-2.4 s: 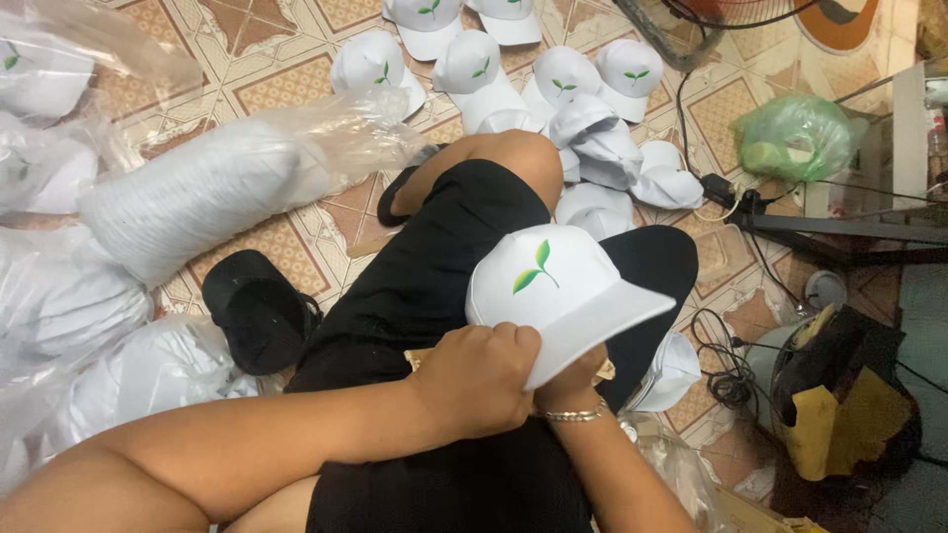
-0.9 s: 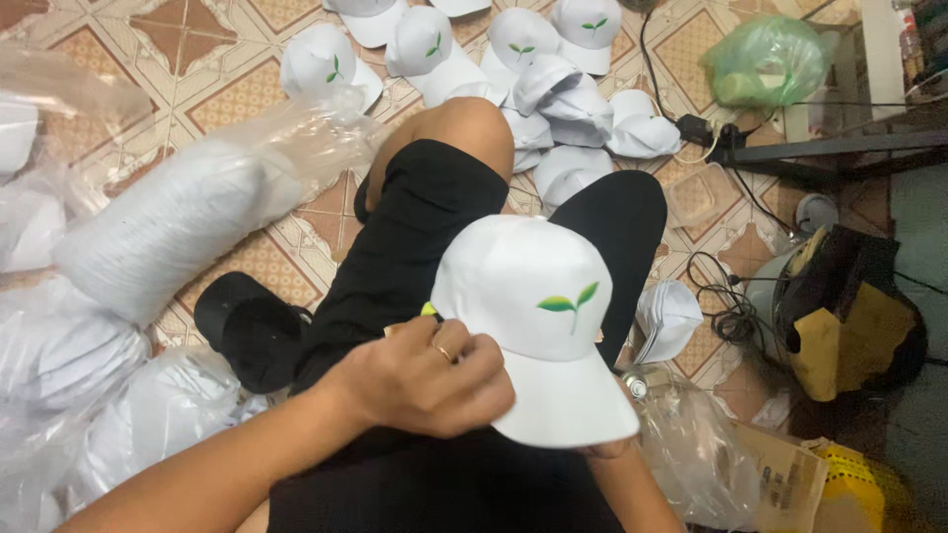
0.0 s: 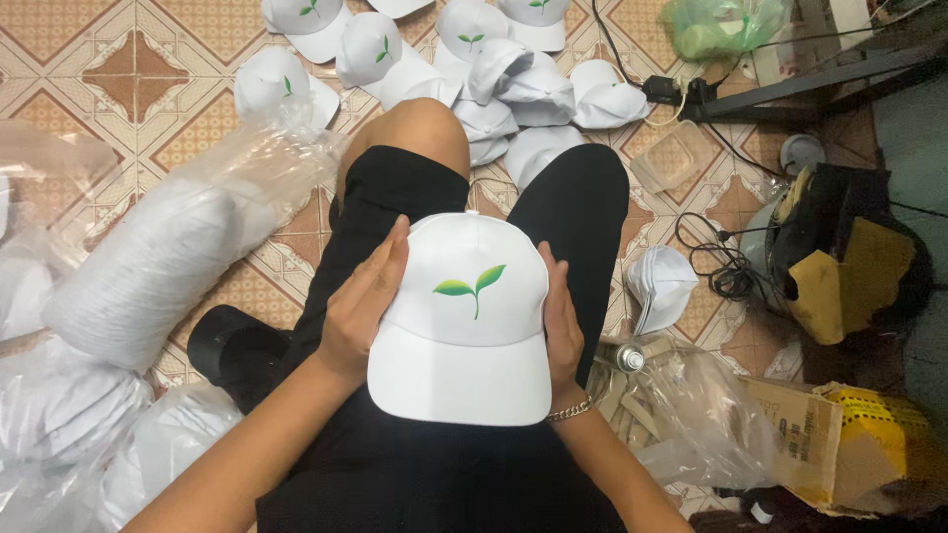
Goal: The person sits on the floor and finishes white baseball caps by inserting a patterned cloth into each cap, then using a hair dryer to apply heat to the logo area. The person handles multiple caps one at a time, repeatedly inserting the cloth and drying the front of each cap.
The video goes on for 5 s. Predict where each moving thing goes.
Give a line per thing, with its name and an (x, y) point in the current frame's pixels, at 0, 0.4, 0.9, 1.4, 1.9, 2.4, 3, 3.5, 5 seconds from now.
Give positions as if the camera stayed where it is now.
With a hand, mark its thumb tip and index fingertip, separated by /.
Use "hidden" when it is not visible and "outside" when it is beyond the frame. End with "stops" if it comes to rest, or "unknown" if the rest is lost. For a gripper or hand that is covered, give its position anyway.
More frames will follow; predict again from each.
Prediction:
white baseball cap with green sprout logo: (464, 314) (483, 235) (498, 185) (525, 186) (521, 179) (509, 171) (511, 187) (484, 230) (462, 244)
brown floral patterned cloth: (452, 356) (452, 356) (452, 356) (452, 356) (452, 356) (452, 356) (515, 365) (741, 350) (494, 318)
watermelon plush ball with green and yellow padding: hidden (490, 299) (482, 272) (492, 261) (481, 277) (484, 251) (488, 269) (488, 309) (457, 364)
left hand: (422, 291)/(399, 228) (405, 271)/(425, 200) (444, 223)/(448, 184) (475, 203)/(484, 169) (471, 213)/(487, 174) (441, 191)/(460, 160) (495, 151)/(476, 173) (436, 224)/(458, 245) (415, 291)/(427, 263)
right hand: (508, 311)/(550, 261) (535, 288)/(589, 240) (480, 363)/(505, 328) (481, 280)/(481, 253) (492, 215)/(520, 203) (461, 263)/(487, 230) (497, 404)/(503, 390) (759, 324)/(772, 303) (533, 276)/(553, 260)

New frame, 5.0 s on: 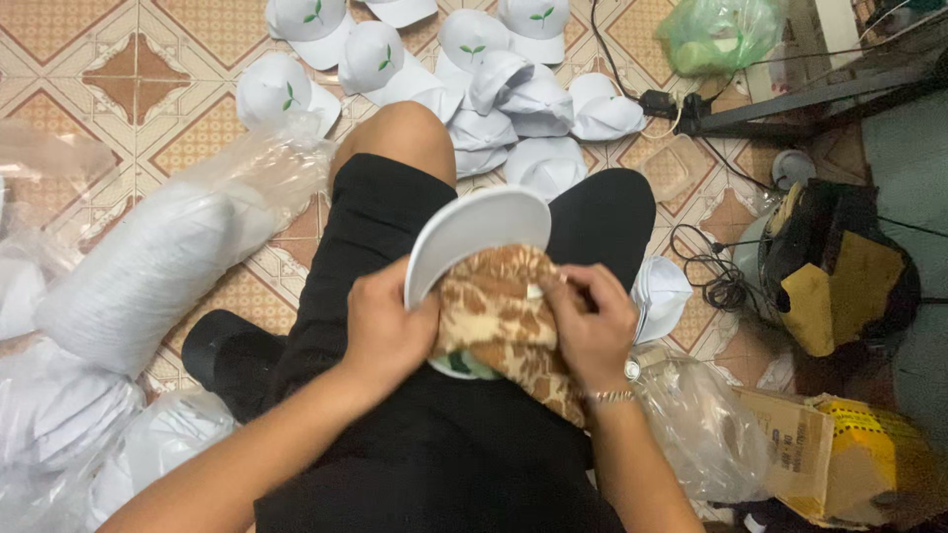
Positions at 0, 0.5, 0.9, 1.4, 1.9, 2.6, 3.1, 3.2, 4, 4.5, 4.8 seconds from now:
white baseball cap with green sprout logo: (474, 244) (490, 227) (485, 245) (469, 256) (433, 321) (490, 234) (475, 233) (478, 237) (488, 311) (515, 305) (585, 139)
brown floral patterned cloth: (507, 318) (518, 301) (520, 307) (518, 315) (530, 332) (542, 307) (539, 315) (544, 321) (611, 348) (574, 319) (545, 296)
left hand: (427, 289)/(438, 262) (461, 228)/(478, 219) (457, 263)/(485, 235) (520, 225)/(503, 210) (559, 253)/(554, 248) (490, 280)/(478, 202) (439, 292)/(432, 236) (442, 301)/(440, 241) (435, 318)/(420, 247) (464, 273)/(446, 210) (420, 215)/(478, 161)
right hand: (543, 277)/(563, 262) (510, 305)/(500, 253) (510, 300)/(502, 251) (529, 291)/(526, 263) (519, 323)/(509, 290) (485, 345)/(489, 319) (436, 338)/(440, 327) (430, 325)/(440, 318) (508, 315)/(564, 247) (513, 308)/(558, 256) (533, 178)/(576, 111)

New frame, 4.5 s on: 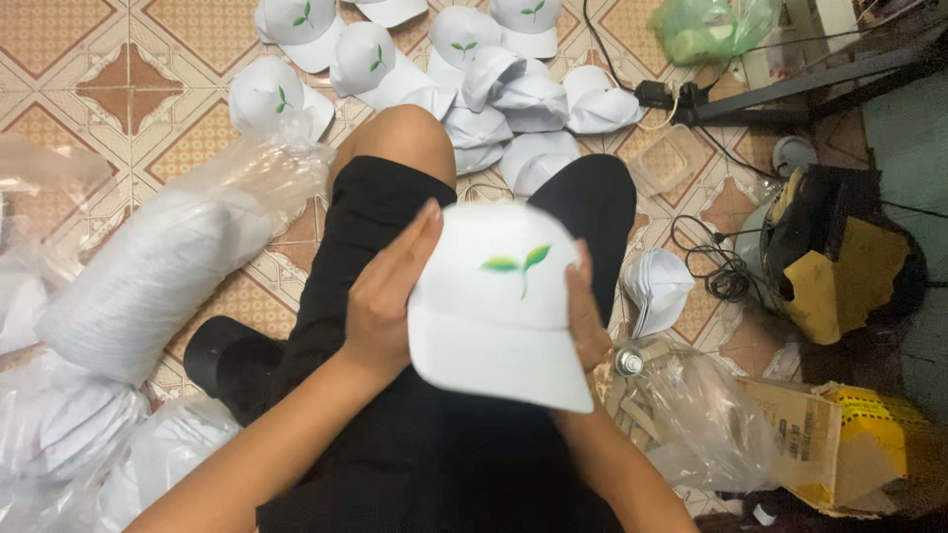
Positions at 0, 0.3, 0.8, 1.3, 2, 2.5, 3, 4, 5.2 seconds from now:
white baseball cap with green sprout logo: (501, 301) (564, 125) outside outside outside outside outside outside outside
brown floral patterned cloth: (558, 317) (526, 297) (411, 113) hidden hidden (435, 60) (503, 31) (506, 76) (498, 53)
white handheld steamer (dryer): hidden hidden (418, 219) (426, 272) (489, 167) outside outside outside outside
left hand: (448, 269)/(423, 205) (387, 217)/(453, 153) outside (328, 17)/(345, 4) outside outside outside outside outside
right hand: (500, 302)/(545, 247) (512, 169)/(554, 95) (545, 46)/(558, 4) (410, 276)/(428, 273) (495, 192)/(496, 184) (738, 41)/(734, 6) (710, 62)/(716, 29) (773, 57)/(706, 20) (688, 57)/(670, 65)

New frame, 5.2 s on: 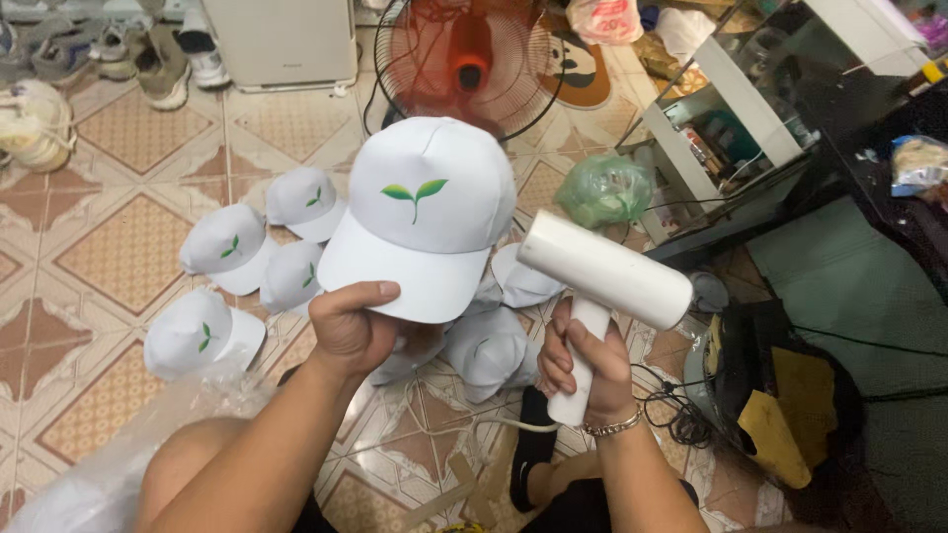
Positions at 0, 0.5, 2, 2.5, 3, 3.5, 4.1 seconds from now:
white baseball cap with green sprout logo: (422, 215) (443, 228) (427, 238) (431, 234) (435, 243) (433, 243) (430, 251)
brown floral patterned cloth: (415, 341) (413, 415) (425, 395) (411, 409) (397, 423) (435, 389) (338, 273)
white handheld steamer (dryer): (597, 289) (582, 285) (539, 308) (558, 294) (578, 287) (584, 282) (535, 312)
left hand: (386, 289)/(398, 228) (423, 306)/(438, 257) (419, 312)/(433, 264) (406, 307)/(419, 260) (404, 306)/(424, 261) (399, 304)/(419, 259) (403, 310)/(428, 280)
right hand: (574, 328)/(562, 328) (540, 317)/(546, 311) (519, 346)/(524, 331) (527, 335)/(532, 328) (537, 322)/(543, 317) (544, 318)/(554, 303) (517, 356)/(527, 332)

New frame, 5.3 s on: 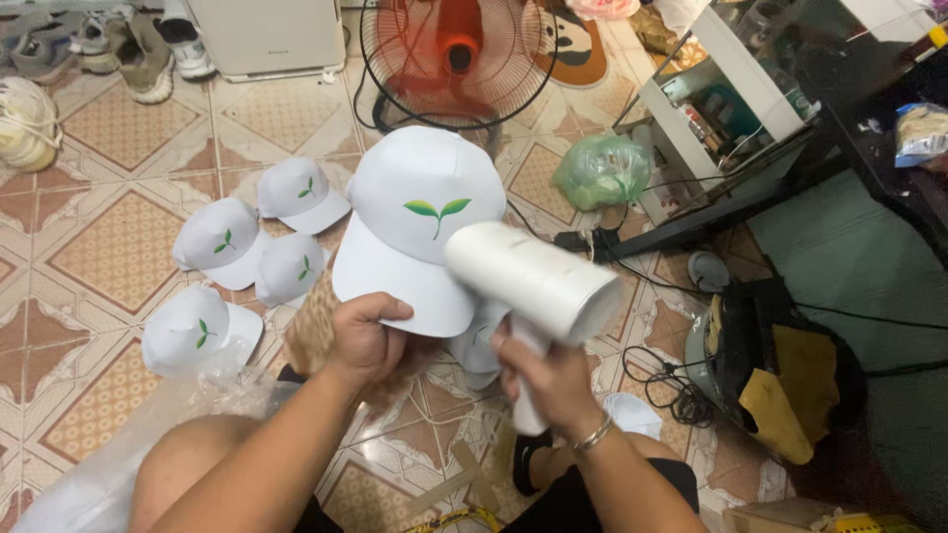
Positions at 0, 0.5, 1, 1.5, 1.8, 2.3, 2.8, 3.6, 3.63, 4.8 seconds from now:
brown floral patterned cloth: (318, 329) (416, 413) (323, 294) (402, 427) (387, 416) (420, 409) (391, 411) (324, 327) (328, 330) (319, 286)
white handheld steamer (dryer): (530, 296) (532, 298) (541, 296) (545, 290) (571, 275) (579, 271) (560, 281) (556, 277) (555, 278) (571, 274)
left hand: (398, 306)/(415, 261) (390, 307)/(403, 248) (402, 307)/(421, 269) (408, 320)/(421, 271) (415, 322)/(431, 293) (417, 325)/(433, 297) (415, 322)/(430, 306) (419, 321)/(431, 306) (420, 322)/(431, 305) (412, 316)/(417, 302)
right hand: (501, 338)/(506, 329) (502, 338)/(504, 328) (506, 338)/(508, 329) (513, 332)/(514, 324) (534, 318)/(534, 312) (541, 317)/(538, 310) (524, 329)/(526, 321) (519, 321)/(521, 315) (516, 323)/(518, 318) (533, 316)/(537, 300)

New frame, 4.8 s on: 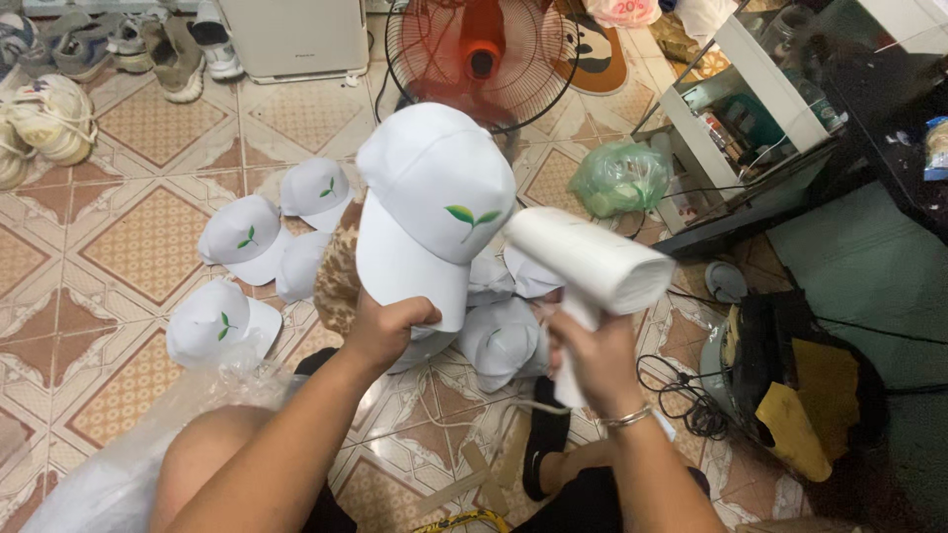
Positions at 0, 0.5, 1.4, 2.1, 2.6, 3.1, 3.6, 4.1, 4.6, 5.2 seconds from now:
white baseball cap with green sprout logo: (432, 212) (462, 227) (470, 247) (463, 252) (474, 256) (472, 258) (479, 265) (484, 270) stops
brown floral patterned cloth: (338, 278) (387, 243) (381, 264) (391, 259) (392, 265) (395, 265) (391, 275) (404, 264) (431, 255) (425, 259)
watermelon plush ball with green and yellow padding: hidden (427, 172) (436, 187) (436, 201) (440, 199) (439, 202) (450, 209) (465, 205) (469, 207) (470, 212)
white handheld steamer (dryer): (587, 275) (585, 289) (593, 282) (562, 298) (570, 291) (582, 283) (564, 295) (576, 295) (588, 282) (580, 292)
left hand: (428, 312)/(433, 298) (432, 315)/(430, 260) (436, 336)/(446, 272) (440, 329)/(452, 276) (445, 340)/(468, 268) (446, 341)/(467, 270) (451, 347)/(479, 285) (437, 353)/(472, 298) (430, 352)/(468, 301) (422, 352)/(467, 299)
right hand: (547, 316)/(552, 300) (561, 333)/(565, 311) (572, 328)/(568, 321) (545, 341)/(550, 317) (546, 336)/(549, 315) (548, 328)/(553, 313) (545, 336)/(548, 317) (560, 344)/(562, 320) (564, 337)/(567, 308) (568, 342)/(568, 314)

